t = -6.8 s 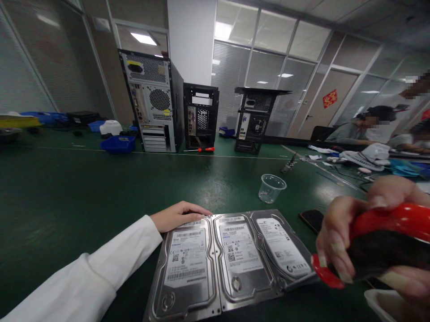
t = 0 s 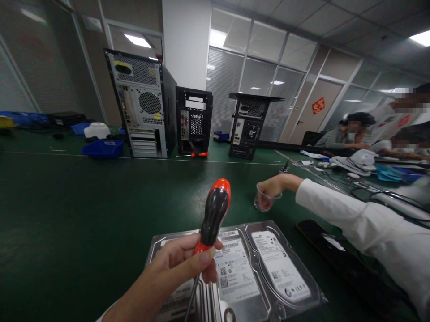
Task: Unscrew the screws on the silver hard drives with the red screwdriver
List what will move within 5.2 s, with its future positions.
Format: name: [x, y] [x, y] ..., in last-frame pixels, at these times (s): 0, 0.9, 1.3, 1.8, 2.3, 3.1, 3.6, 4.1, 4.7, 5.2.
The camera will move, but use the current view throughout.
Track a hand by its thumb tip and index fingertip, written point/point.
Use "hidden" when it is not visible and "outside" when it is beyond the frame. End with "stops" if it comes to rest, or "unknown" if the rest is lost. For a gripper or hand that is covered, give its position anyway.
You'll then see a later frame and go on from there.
small metal screw: hidden hidden hidden hidden hidden [273, 199] [252, 264] [252, 259] stops
left hand: [220, 249]/[224, 250] [218, 254]/[224, 251] [220, 254]/[226, 255] [218, 252]/[224, 253] [219, 254]/[225, 254] [218, 254]/[224, 253] [211, 248]/[221, 244] [210, 245]/[220, 243] [212, 241]/[221, 241] [213, 242]/[223, 243]
right hand: [255, 207]/[256, 208] [256, 208]/[257, 208] [257, 210]/[258, 211] [259, 212]/[260, 213] [256, 209]/[258, 210] [272, 196]/[272, 197] [253, 261]/[257, 261] [257, 264]/[252, 264] [254, 259]/[253, 260] [255, 262]/[255, 252]

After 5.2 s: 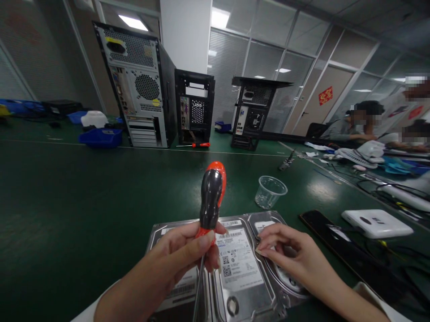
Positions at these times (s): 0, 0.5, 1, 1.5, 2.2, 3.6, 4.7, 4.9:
red and black screwdriver: [208, 222] [208, 222] [209, 223] [209, 224] [209, 224] [211, 226] [285, 188] [301, 184]
left hand: [217, 231]/[227, 232] [217, 235]/[226, 236] [216, 234]/[227, 235] [219, 234]/[228, 237] [220, 233]/[228, 238] [220, 235]/[227, 242] [198, 207]/[208, 202] [188, 194]/[198, 205]
right hand: [259, 251]/[259, 242] [265, 259]/[263, 255] [261, 253]/[259, 239] [269, 252]/[257, 251] [277, 271]/[258, 257] [278, 264]/[257, 250] [308, 170]/[288, 137] [324, 162]/[307, 138]

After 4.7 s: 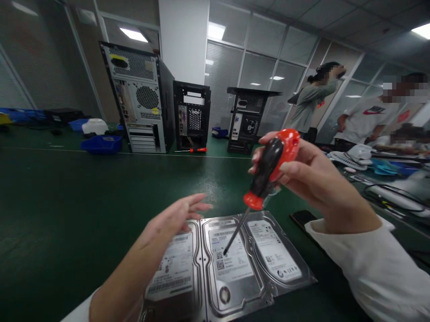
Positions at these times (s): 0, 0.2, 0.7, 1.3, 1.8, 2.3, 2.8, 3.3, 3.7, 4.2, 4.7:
red and black screwdriver: [259, 185] [276, 183] [271, 188] [269, 189] [269, 188] [290, 197] [304, 203] [305, 205] stops
small metal screw: hidden hidden [250, 243] [250, 243] [250, 243] [254, 240] [257, 238] [257, 242] [258, 244] [258, 239] [258, 238]
left hand: [193, 205]/[202, 202] [184, 194]/[194, 205] [192, 205]/[182, 240] [194, 209]/[183, 244] [194, 211]/[182, 247] [210, 230]/[203, 254] [257, 239]/[256, 239] [258, 247]/[254, 242] [255, 249]/[254, 245] [256, 242]/[253, 240] [255, 237]/[259, 238]
right hand: [274, 170]/[261, 146] [290, 164]/[280, 145] [276, 172]/[267, 149] stops

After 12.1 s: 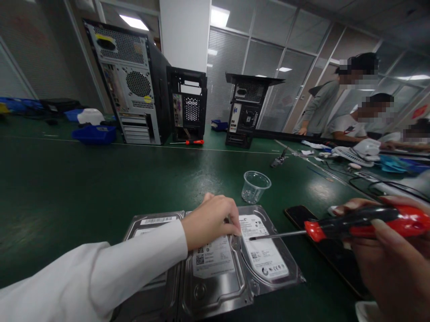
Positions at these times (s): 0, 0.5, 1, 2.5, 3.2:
red and black screwdriver: [339, 227] [339, 232] [349, 233] [327, 233] [324, 235]
left hand: [239, 235]/[238, 234] [244, 252]/[242, 252] [247, 262]/[244, 258] outside outside
right hand: [360, 219]/[378, 201] [369, 223]/[382, 200] [378, 225]/[388, 203] [352, 237]/[366, 231] [347, 240]/[362, 234]

